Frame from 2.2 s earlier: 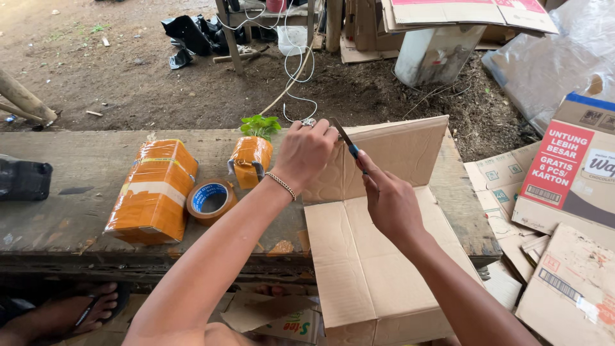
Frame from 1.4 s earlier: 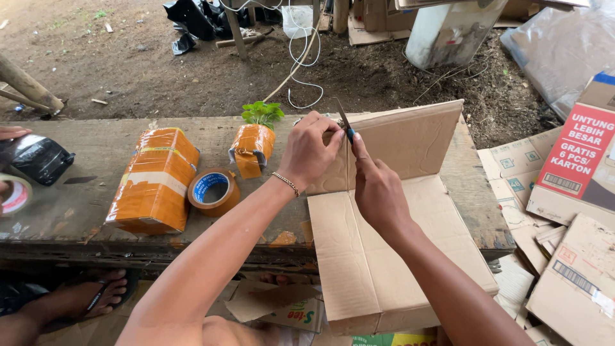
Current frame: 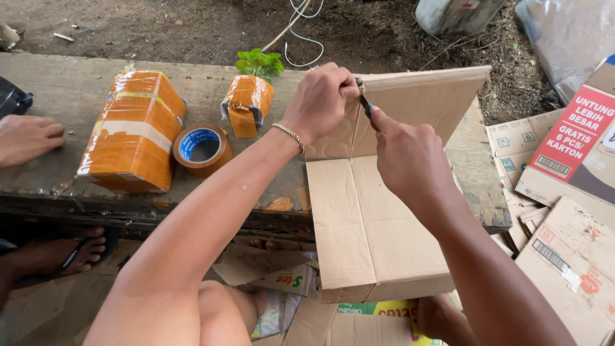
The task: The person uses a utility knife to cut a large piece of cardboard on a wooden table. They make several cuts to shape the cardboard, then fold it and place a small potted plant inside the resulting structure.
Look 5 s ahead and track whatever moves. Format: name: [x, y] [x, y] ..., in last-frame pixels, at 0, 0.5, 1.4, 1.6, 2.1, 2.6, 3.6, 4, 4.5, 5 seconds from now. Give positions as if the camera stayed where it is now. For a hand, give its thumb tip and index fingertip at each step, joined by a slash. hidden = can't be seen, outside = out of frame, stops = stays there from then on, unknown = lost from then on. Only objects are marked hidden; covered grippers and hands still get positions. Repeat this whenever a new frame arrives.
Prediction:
blue utility knife: [368, 109] [370, 107] [362, 141] [365, 142] [371, 125] [365, 124] [369, 138] [371, 150] [365, 136] [366, 153]
large folded cardboard sheet: [389, 183] [397, 176] stops
left hand: [354, 88]/[351, 90] [368, 89]/[353, 90] [356, 85]/[341, 87] [359, 92]/[350, 89] [366, 93]/[352, 91] [369, 94]/[355, 89] [359, 109]/[348, 101] [365, 118]/[354, 108] [368, 118]/[355, 103] [364, 115]/[352, 102]
right hand: [383, 134]/[377, 111] [378, 148]/[377, 110] [372, 188]/[368, 148] [372, 185]/[369, 146] [387, 158]/[383, 132] [378, 172]/[373, 127] [382, 173]/[376, 137] [386, 199]/[381, 154] [373, 185]/[373, 142] [372, 201]/[374, 160]

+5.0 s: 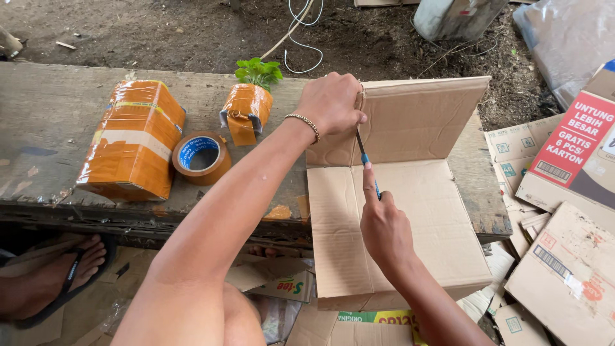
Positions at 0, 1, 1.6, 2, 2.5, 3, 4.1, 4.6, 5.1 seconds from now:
blue utility knife: [365, 160] [360, 146] [361, 166] [363, 175] [361, 160] [362, 168] [359, 196] [388, 167] [392, 167]
small cardboard offcut: hidden hidden hidden hidden hidden hidden [332, 147] [316, 138] [269, 269]
left hand: [363, 121]/[351, 109] [357, 130]/[345, 114] [360, 123]/[349, 110] [359, 119]/[350, 107] [361, 131]/[349, 116] [362, 118]/[354, 108] [359, 116]/[349, 104] [341, 114]/[341, 100] [354, 183]/[339, 184]
right hand: [372, 208]/[373, 166] [374, 187]/[368, 149] [368, 213]/[372, 172] [378, 228]/[372, 183] [376, 193]/[367, 162] [369, 216]/[372, 173] [386, 236]/[368, 205] [403, 198]/[398, 171] [394, 189]/[398, 167]

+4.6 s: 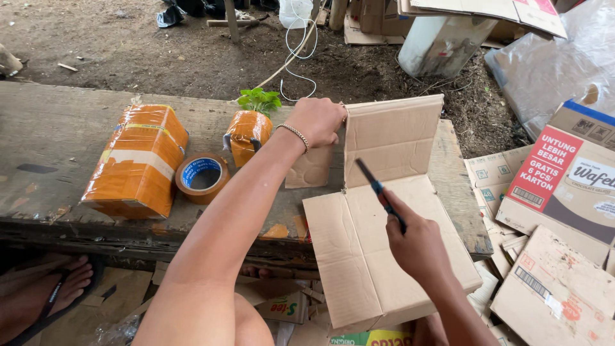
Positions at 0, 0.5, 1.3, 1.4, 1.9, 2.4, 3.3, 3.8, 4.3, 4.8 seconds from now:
blue utility knife: [379, 189] [382, 189] [380, 187] [379, 187] [373, 191] [372, 189] [379, 189] [376, 193] [376, 202] [368, 195]
large folded cardboard sheet: [389, 207] [389, 207] [376, 203] [374, 205] [383, 212] [383, 212] [383, 212] [383, 212] [383, 212] [382, 207]
small cardboard offcut: [311, 161] [264, 288] [260, 313] [260, 313] [260, 313] hidden hidden hidden hidden hidden
left hand: [333, 139]/[333, 126] [347, 204]/[332, 206] [332, 230]/[314, 206] [334, 227]/[320, 191] [333, 202]/[315, 179] [321, 168]/[317, 178] [344, 254]/[332, 190] [343, 260]/[328, 192] [339, 245]/[327, 200] [350, 248]/[330, 197]
right hand: [393, 219]/[388, 193] [384, 210]/[387, 190] [376, 204]/[382, 192] [373, 205]/[380, 195] [368, 208]/[372, 199] [371, 204]/[377, 198] [376, 205]/[388, 200] [374, 208]/[383, 202] [375, 218]/[375, 209] [374, 211]/[373, 209]

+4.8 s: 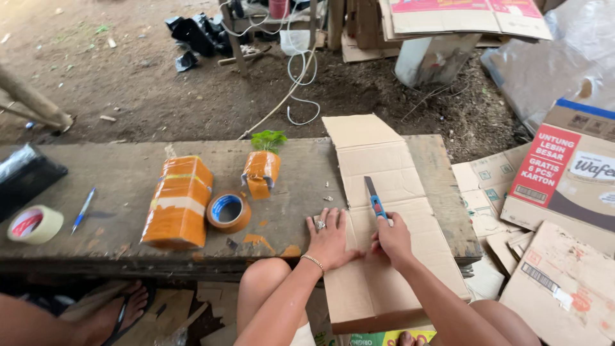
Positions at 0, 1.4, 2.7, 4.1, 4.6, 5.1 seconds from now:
blue utility knife: [376, 204] [422, 270] [442, 160] [365, 182] [361, 184] [368, 185]
large folded cardboard sheet: [386, 216] [391, 192] [390, 196] [399, 179] stops
left hand: [362, 255]/[340, 209] [361, 143]/[342, 123] [347, 176]/[347, 173] [350, 171]/[346, 173] [347, 169]/[343, 165] [351, 168]/[346, 168]
right hand: [382, 218]/[382, 217] [427, 267]/[410, 257] [430, 194]/[430, 189] [367, 204]/[371, 191] [361, 202]/[365, 199] [367, 203]/[376, 206]

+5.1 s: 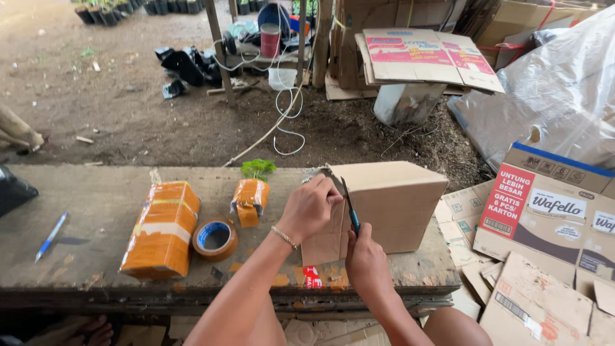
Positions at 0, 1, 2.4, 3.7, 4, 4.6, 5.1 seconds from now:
blue utility knife: [353, 214] [352, 226] [367, 259] [336, 216] [337, 221] [335, 208] [338, 227]
large folded cardboard sheet: [382, 207] [376, 204] [364, 215] [360, 208] stops
left hand: [337, 197]/[332, 197] [338, 201]/[334, 200] [325, 223]/[322, 221] [322, 202]/[320, 200] [324, 201]/[321, 200] stops
right hand: [351, 232]/[360, 236] [349, 239]/[355, 242] [358, 271]/[357, 271] [337, 230]/[342, 230] [339, 244]/[343, 223] [343, 239]/[340, 208] [348, 262]/[341, 227]

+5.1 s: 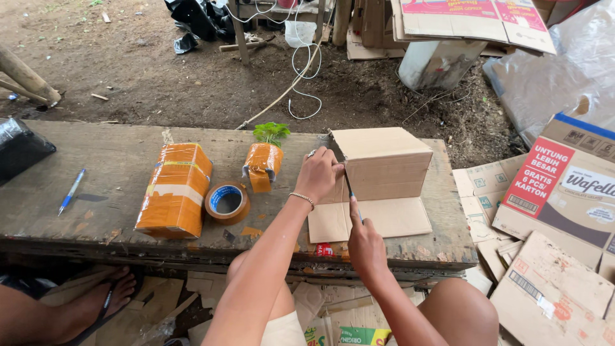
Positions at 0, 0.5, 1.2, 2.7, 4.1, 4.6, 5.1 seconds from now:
blue utility knife: [352, 197] [348, 175] [349, 199] [351, 194] [353, 210] [351, 196] [353, 211]
large folded cardboard sheet: [378, 180] [379, 178] [378, 179] [386, 188] stops
left hand: [341, 167]/[334, 167] [341, 168]/[333, 168] [341, 169]/[334, 168] [352, 188]/[345, 182] [354, 180]/[345, 172] stops
right hand: [359, 232]/[354, 197] [362, 209]/[354, 176] [356, 231]/[351, 198] [354, 229]/[354, 194] [354, 250]/[358, 215] [358, 227]/[355, 197] [354, 246]/[356, 212]

